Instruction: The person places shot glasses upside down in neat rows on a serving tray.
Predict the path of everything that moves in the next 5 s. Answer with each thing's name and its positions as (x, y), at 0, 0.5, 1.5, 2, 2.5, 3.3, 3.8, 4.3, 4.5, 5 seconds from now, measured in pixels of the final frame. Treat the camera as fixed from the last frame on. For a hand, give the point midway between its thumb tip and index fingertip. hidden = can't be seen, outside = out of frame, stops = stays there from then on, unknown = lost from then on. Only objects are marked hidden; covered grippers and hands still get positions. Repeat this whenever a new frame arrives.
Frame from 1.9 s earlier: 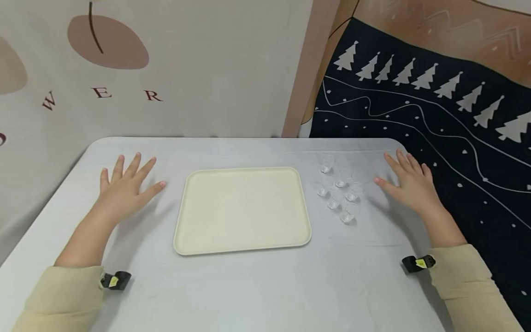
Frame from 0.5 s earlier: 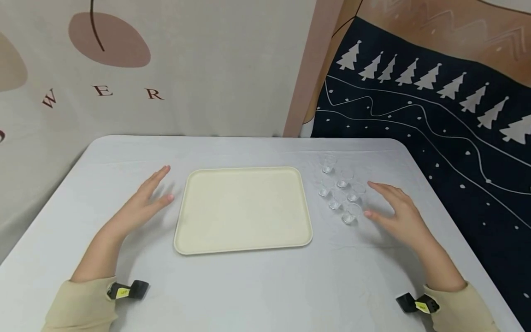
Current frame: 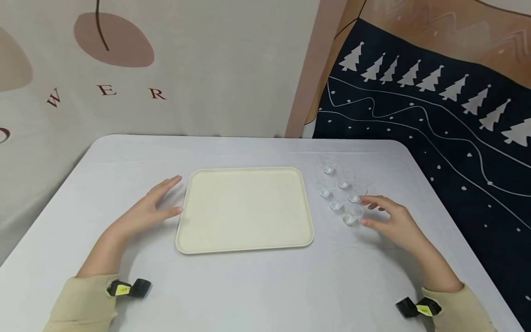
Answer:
clear shot glass: (353, 215) (352, 215) (353, 214) (354, 214) (355, 213) (342, 208) (322, 202) (299, 197) (289, 198) (277, 202)
left hand: (173, 193) (177, 203) unknown
right hand: (354, 209) (349, 214) (345, 218) (344, 219) (344, 218) (333, 214) (313, 207) (294, 203) (287, 202) (270, 198)

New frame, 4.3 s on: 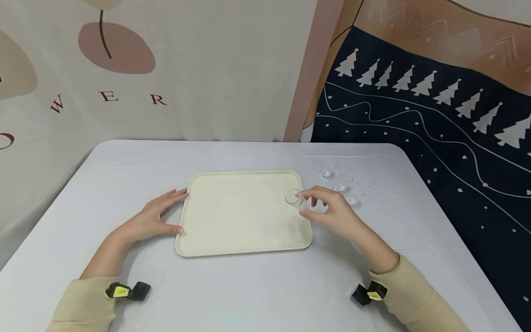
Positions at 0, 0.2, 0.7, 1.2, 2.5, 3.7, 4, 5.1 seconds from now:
clear shot glass: (296, 199) (287, 200) (275, 204) (253, 203) (205, 200) (198, 200) stops
right hand: (292, 205) (285, 204) (268, 200) (242, 198) (189, 196) (183, 196) (187, 197) (239, 197)

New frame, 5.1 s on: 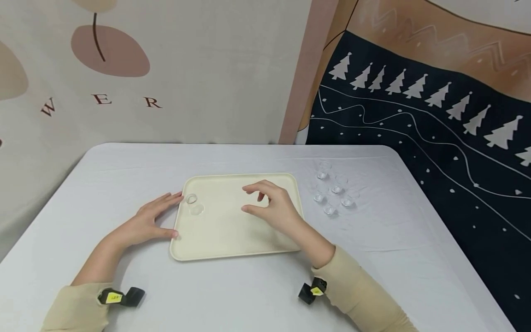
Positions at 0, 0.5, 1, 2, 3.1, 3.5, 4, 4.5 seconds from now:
right hand: (235, 200) (263, 202) (297, 202) (347, 197) (345, 199) stops

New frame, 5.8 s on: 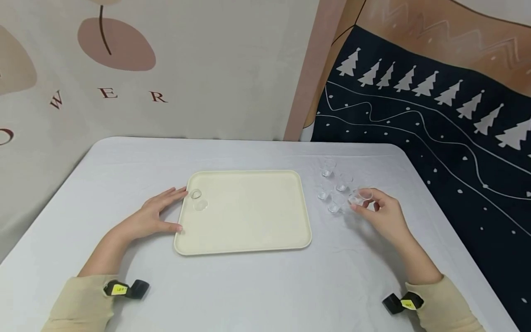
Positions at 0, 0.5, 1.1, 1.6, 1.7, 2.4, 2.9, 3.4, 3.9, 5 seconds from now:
clear shot glass: (359, 197) (351, 195) (332, 196) (316, 198) (312, 197) (288, 191) (274, 191) (266, 197) (251, 196) (225, 197)
right hand: (348, 201) (340, 198) (321, 200) (304, 201) (301, 201) (281, 195) (270, 194) (255, 193) (241, 190) (211, 192)

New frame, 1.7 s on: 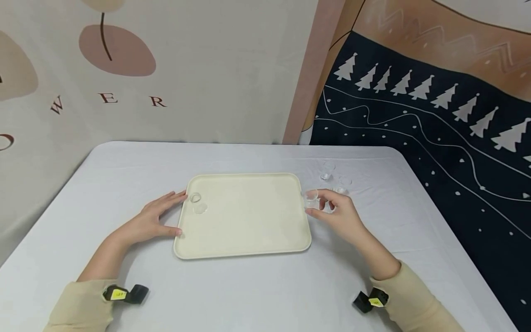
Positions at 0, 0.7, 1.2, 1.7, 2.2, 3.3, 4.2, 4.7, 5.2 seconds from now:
clear shot glass: (310, 199) (287, 194) (273, 194) (265, 200) (250, 199) (224, 200) (217, 201) stops
right hand: (300, 203) (280, 197) (269, 196) (254, 195) (241, 193) (210, 195) (204, 198) (206, 197) (221, 198)

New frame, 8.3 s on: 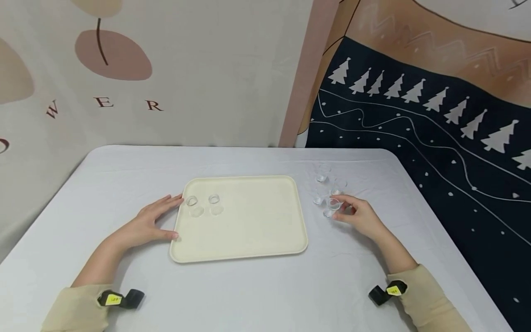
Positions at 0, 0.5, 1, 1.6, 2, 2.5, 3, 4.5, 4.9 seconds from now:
clear shot glass: (331, 207) (331, 208) (332, 208) (333, 205) (331, 206) (327, 206) (321, 206) (267, 199) (257, 201)
right hand: (325, 207) (323, 212) (323, 212) (323, 210) (322, 212) (318, 211) (312, 210) (260, 195) (249, 196)

